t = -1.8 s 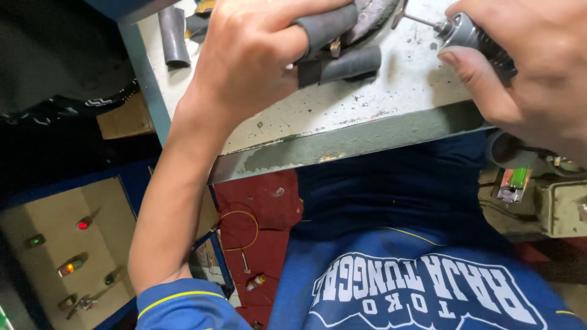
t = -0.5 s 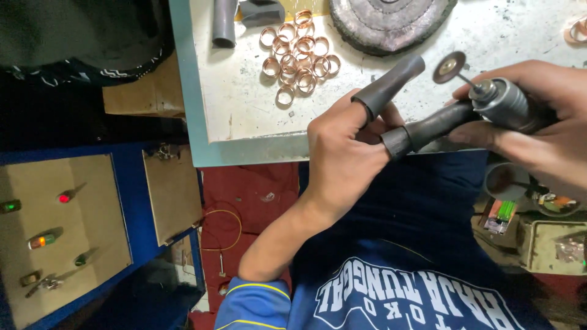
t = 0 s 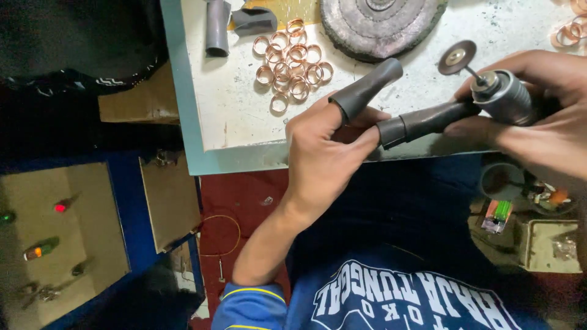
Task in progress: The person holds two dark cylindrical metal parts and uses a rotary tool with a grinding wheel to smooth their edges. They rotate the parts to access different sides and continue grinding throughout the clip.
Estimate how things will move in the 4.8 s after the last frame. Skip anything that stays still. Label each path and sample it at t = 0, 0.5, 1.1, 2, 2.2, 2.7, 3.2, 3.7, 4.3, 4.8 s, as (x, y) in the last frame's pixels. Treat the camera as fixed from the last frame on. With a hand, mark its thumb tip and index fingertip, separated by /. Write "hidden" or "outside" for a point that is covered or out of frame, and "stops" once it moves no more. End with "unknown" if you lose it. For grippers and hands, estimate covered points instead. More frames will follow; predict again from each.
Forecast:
grey rotary tool with grinding disc: (507, 97) (510, 101) (556, 87) (557, 75) (544, 82) (522, 91) (502, 101) (492, 110) (498, 107) (499, 102)
dark rubber tube: (438, 119) (437, 125) (468, 116) (464, 111) (449, 116) (437, 119) (428, 117) (425, 119) (427, 117) (430, 113)
left hand: (377, 128)/(380, 109) (379, 132)/(376, 118) (356, 126)/(359, 112) (365, 126)/(361, 104) (382, 125)/(374, 107) (391, 124)/(394, 87) (392, 122)/(383, 81) (391, 121)/(383, 93) (391, 122)/(387, 75) (399, 117)/(393, 95)
right hand: (452, 139)/(466, 95) (449, 130)/(467, 102) (486, 123)/(506, 92) (485, 114)/(504, 73) (470, 122)/(492, 81) (455, 124)/(483, 82) (448, 144)/(447, 95) (437, 141)/(441, 95) (439, 138)/(441, 101) (441, 132)/(445, 92)

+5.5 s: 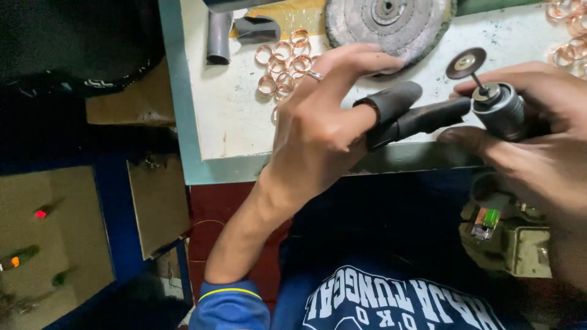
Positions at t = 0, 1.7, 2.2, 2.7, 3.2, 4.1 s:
grey rotary tool with grinding disc: (501, 111) hidden (459, 51) (443, 21) (444, 18) outside
dark rubber tube: (434, 117) (398, 115) (399, 119) (402, 90) (405, 85) (413, 76)
copper ring: hidden hidden (406, 83) (385, 59) (388, 58) (391, 55)
left hand: (397, 96)/(393, 93) (321, 99)/(334, 93) (335, 93)/(356, 75) (347, 70)/(349, 77) (353, 75)/(364, 76) (342, 65)/(371, 91)

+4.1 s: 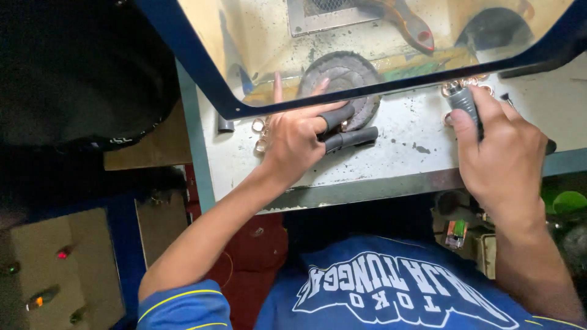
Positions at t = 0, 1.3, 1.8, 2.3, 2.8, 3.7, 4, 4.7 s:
grey rotary tool with grinding disc: (464, 106) (456, 102) (408, 136) (380, 137) stops
left hand: (314, 131)/(334, 148) (323, 125)/(343, 128) (343, 127)/(350, 124) (338, 129)/(348, 119) (342, 132)/(350, 118) (344, 130)/(349, 120) (346, 131)/(350, 120) (343, 131)/(346, 125)
right hand: (457, 113)/(469, 85) (448, 109)/(467, 84) (396, 143)/(402, 115) (373, 145)/(386, 127) stops

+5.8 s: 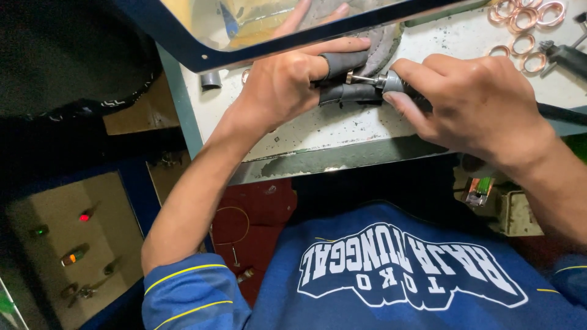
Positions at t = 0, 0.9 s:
left hand: (348, 73)/(341, 81) (335, 64)/(338, 80)

